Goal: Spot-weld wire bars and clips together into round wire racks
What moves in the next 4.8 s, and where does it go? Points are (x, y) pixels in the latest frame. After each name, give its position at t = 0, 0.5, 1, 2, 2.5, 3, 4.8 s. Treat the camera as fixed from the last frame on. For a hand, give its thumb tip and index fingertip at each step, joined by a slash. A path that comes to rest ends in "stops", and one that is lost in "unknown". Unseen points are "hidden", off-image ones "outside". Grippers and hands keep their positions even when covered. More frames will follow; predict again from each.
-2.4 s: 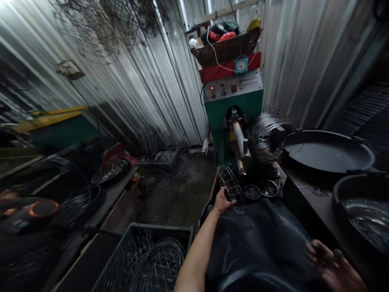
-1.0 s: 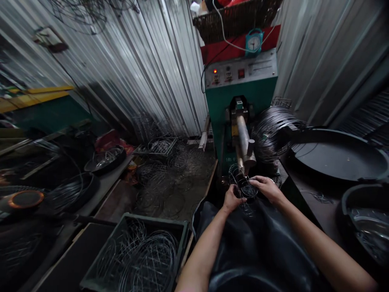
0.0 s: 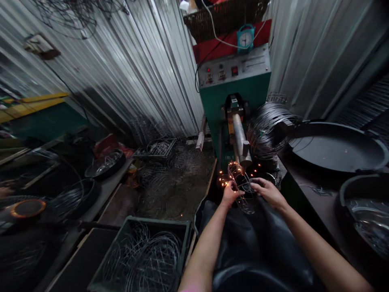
left hand: (245, 193)/(237, 186) (242, 186)/(235, 184) unknown

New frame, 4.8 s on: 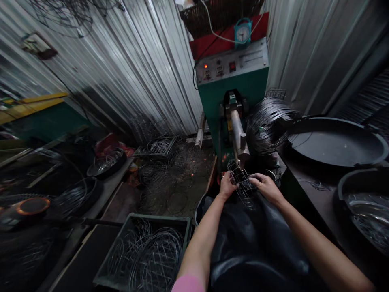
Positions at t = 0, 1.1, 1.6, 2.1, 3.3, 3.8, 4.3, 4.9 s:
left hand: (239, 185)/(235, 174) (240, 184)/(234, 171) (244, 194)/(233, 174) (244, 187)/(233, 171) (242, 183)/(232, 172) (243, 186)/(235, 177) (242, 182)/(235, 176) (240, 180)/(235, 177)
right hand: (249, 178)/(247, 180) (250, 179)/(249, 177) (256, 190)/(256, 193) (250, 181)/(249, 183) (249, 177)/(249, 178) (255, 191)/(254, 194) (250, 179)/(250, 182) (250, 177)/(248, 178)

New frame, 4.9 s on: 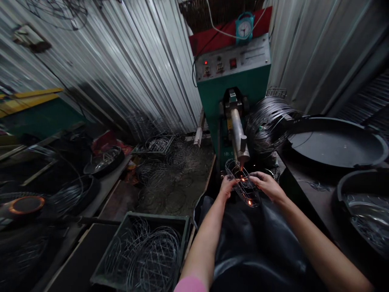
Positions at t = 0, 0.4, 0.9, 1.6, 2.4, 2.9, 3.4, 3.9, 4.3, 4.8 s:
left hand: (240, 179)/(234, 177) (238, 178)/(235, 178) (236, 180)/(236, 180) (233, 176)/(235, 179) (231, 176)/(233, 179) (237, 191)/(237, 181) (237, 190)/(238, 179) (241, 192)/(239, 180) stops
right hand: (249, 177)/(248, 178) (249, 179)/(248, 178) (254, 188)/(253, 189) (247, 177)/(247, 179) (247, 177)/(246, 178) (251, 190)/(251, 193) (249, 182)/(249, 186) (251, 183)/(252, 187) (247, 174)/(247, 178) (248, 177)/(247, 181)

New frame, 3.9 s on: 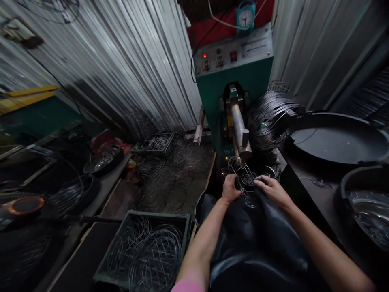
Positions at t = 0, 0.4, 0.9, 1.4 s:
right hand: (253, 182)/(253, 185) (248, 172)/(248, 176) stops

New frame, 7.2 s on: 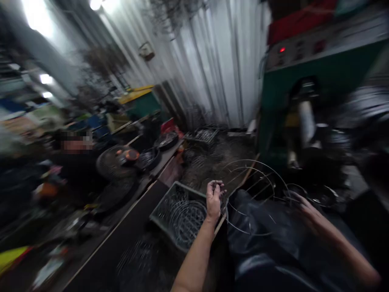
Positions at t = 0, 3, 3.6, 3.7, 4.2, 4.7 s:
round wire rack: (255, 197) (326, 246) (343, 250) (335, 244) (302, 230) (327, 231)
left hand: (217, 185)/(218, 183) (276, 208)/(279, 213) (280, 202)/(283, 208) (280, 201)/(283, 207) (272, 201)/(269, 199) (315, 244)/(312, 212)

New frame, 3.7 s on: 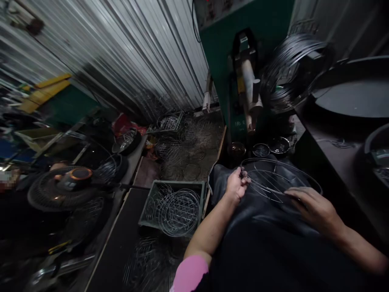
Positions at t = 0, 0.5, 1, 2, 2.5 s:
round wire rack: (280, 183) (257, 183) (273, 176) (260, 179) (265, 175)
left hand: (242, 165)/(245, 169) (234, 168)/(232, 167) (267, 189)/(262, 165) (250, 188)/(248, 178) (262, 183)/(259, 169)
right hand: (291, 199)/(285, 194) (278, 178)/(277, 177) (287, 168)/(283, 167) (268, 184)/(270, 185) (278, 168)/(281, 171)

